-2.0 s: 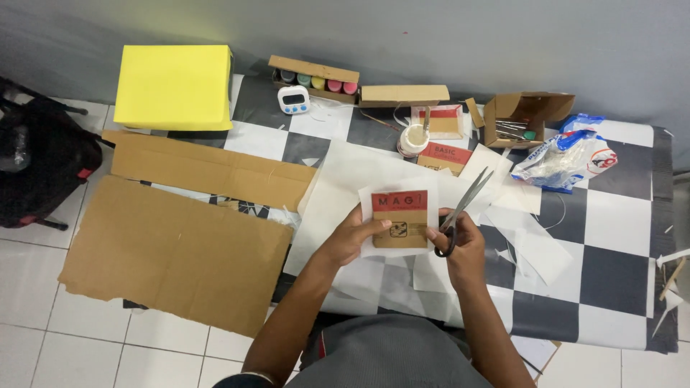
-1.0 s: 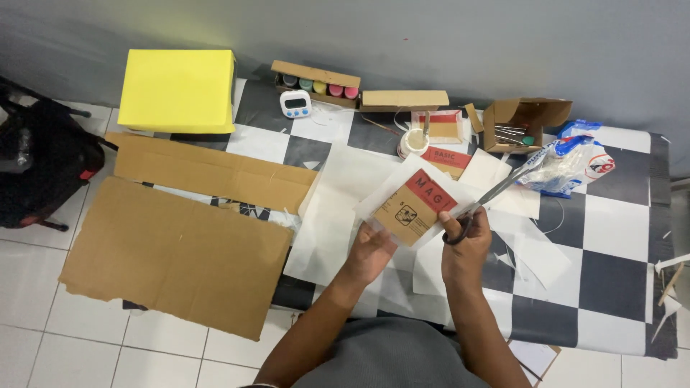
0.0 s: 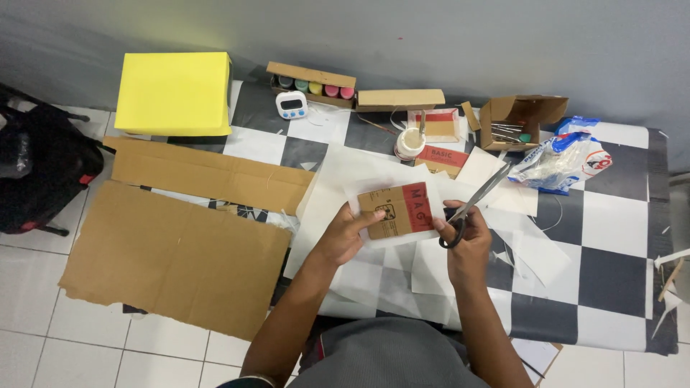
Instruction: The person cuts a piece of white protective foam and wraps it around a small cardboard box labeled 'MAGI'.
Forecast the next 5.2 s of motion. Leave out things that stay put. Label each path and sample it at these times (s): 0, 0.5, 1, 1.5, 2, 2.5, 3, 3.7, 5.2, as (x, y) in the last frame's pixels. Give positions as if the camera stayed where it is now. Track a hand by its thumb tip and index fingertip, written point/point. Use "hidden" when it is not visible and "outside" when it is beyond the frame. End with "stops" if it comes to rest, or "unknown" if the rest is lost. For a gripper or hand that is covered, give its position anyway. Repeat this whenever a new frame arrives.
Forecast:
MAGI cardboard piece with white backing: (395, 211) (377, 204) (374, 203) (374, 203) (372, 201) (372, 201) (375, 204) (373, 204) (381, 214)
black-handled scissors: (467, 207) (444, 242) (430, 252) (429, 250) (428, 245) (428, 242) (430, 241) stops
left hand: (383, 213)/(386, 190) (364, 205)/(369, 178) (360, 206)/(366, 178) (359, 203)/(366, 177) (359, 201)/(365, 176) (358, 201)/(363, 176) (361, 205)/(368, 180) (359, 204)/(365, 180) (368, 215)/(374, 190)
right hand: (432, 220)/(447, 205) (438, 287)/(427, 244) (424, 293)/(414, 248) (419, 289)/(414, 248) (416, 283)/(415, 248) (415, 279)/(417, 249) (417, 279)/(415, 242) (414, 272)/(415, 242) (413, 267)/(416, 240)

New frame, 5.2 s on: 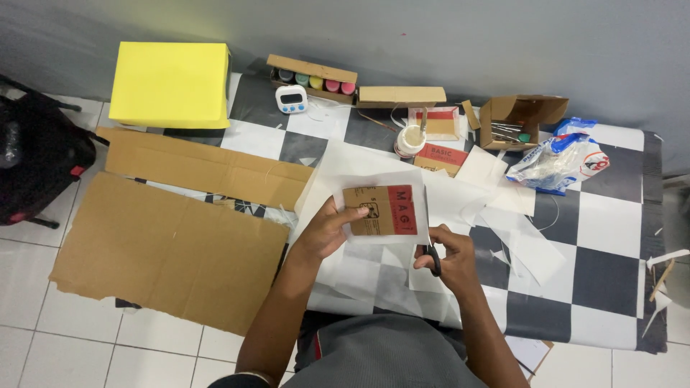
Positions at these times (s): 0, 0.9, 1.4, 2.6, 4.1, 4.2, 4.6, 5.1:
MAGI cardboard piece with white backing: (381, 210) (372, 199) (368, 190) (368, 191) stops
left hand: (367, 212)/(374, 186) (359, 200)/(365, 176) (354, 192)/(359, 167) stops
right hand: (411, 264)/(415, 237) (420, 273)/(413, 235) (416, 281)/(407, 239) (412, 279)/(408, 241) (406, 270)/(410, 238) stops

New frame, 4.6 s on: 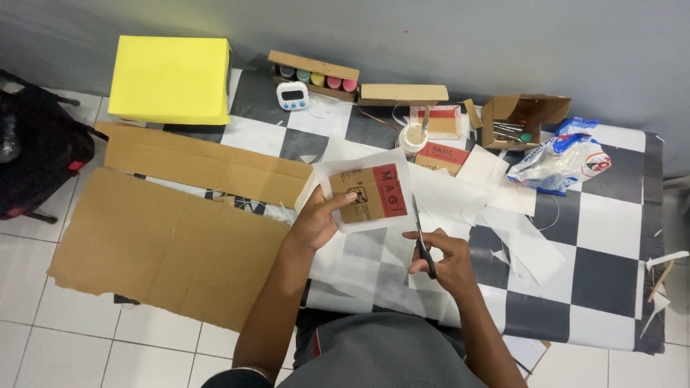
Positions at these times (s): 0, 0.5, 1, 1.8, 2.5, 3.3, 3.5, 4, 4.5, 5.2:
MAGI cardboard piece with white backing: (368, 194) (367, 193) (371, 197) (371, 199) (374, 199) (374, 202) (376, 202) (379, 206) (378, 205) (381, 210)
black-handled scissors: (420, 236) (419, 235) (421, 235) (421, 232) (423, 232) (423, 229) (423, 228) (425, 227) stops
left hand: (354, 195)/(357, 170) (353, 194)/(358, 168) (358, 197)/(362, 173) (358, 199)/(364, 175) (360, 200)/(365, 178) (363, 201)/(368, 178) (363, 202)/(368, 178) (368, 205)/(374, 183) (367, 204)/(372, 183) (371, 208)/(377, 186)
right hand: (406, 271)/(408, 236) (405, 268)/(408, 235) (405, 271)/(405, 234) (406, 267)/(407, 235) (407, 265)/(409, 238) (407, 260)/(410, 235) (408, 259)/(411, 234) (407, 260)/(409, 229) (407, 255)/(411, 229) (407, 254)/(410, 225)

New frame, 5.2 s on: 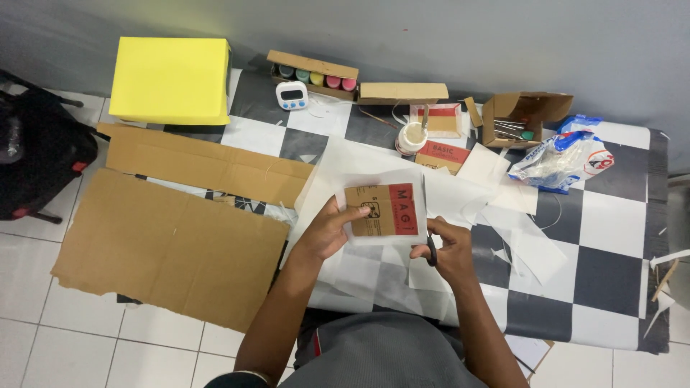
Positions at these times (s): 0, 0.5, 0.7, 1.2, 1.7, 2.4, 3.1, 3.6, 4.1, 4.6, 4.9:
MAGI cardboard piece with white backing: (381, 210) (380, 210) (381, 212) (381, 212) (376, 203) (406, 218) (420, 194) (395, 194) (378, 196) (366, 194) (365, 193)
black-handled scissors: (428, 223) (427, 222) (427, 223) (427, 218) (450, 210) (452, 203) (465, 198) (457, 207) (447, 203) (428, 227) (421, 244)
left hand: (371, 208)/(377, 186) (369, 209)/(374, 186) (370, 210)/(377, 187) (370, 210)/(377, 187) (365, 205)/(365, 184) (336, 179)/(393, 191) (414, 215)/(402, 186) (387, 189)/(381, 165) (372, 187)/(378, 159) (357, 183)/(364, 158) (354, 184)/(360, 156)
right hand: (407, 254)/(410, 224) (405, 254)/(412, 224) (405, 254)/(410, 224) (407, 249)/(412, 223) (417, 230)/(429, 202) (419, 220)/(428, 208) (430, 199)/(444, 190) (430, 214)/(438, 204) (417, 226)/(425, 204) (425, 274)/(410, 229) (419, 287)/(400, 237)

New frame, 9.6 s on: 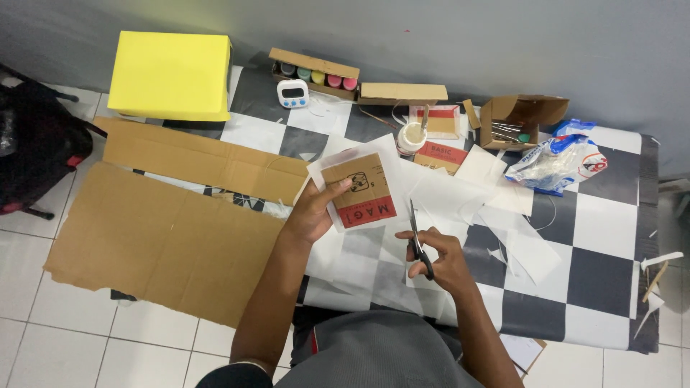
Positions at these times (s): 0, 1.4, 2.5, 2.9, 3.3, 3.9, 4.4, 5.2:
MAGI cardboard piece with white backing: (359, 190) (358, 189) (366, 196) (366, 195) (366, 196) (371, 202) stops
left hand: (348, 181)/(350, 153) (348, 180)/(348, 151) (359, 184)/(361, 157) (358, 186)/(358, 159) (356, 186)/(356, 160) (364, 191)/(368, 165) stops
right hand: (410, 278)/(400, 237) (404, 268)/(402, 236) (407, 267)/(405, 232) (406, 264)/(405, 230) (405, 263)/(404, 231) (409, 266)/(406, 234) (410, 267)/(409, 232) (408, 261)/(409, 231)

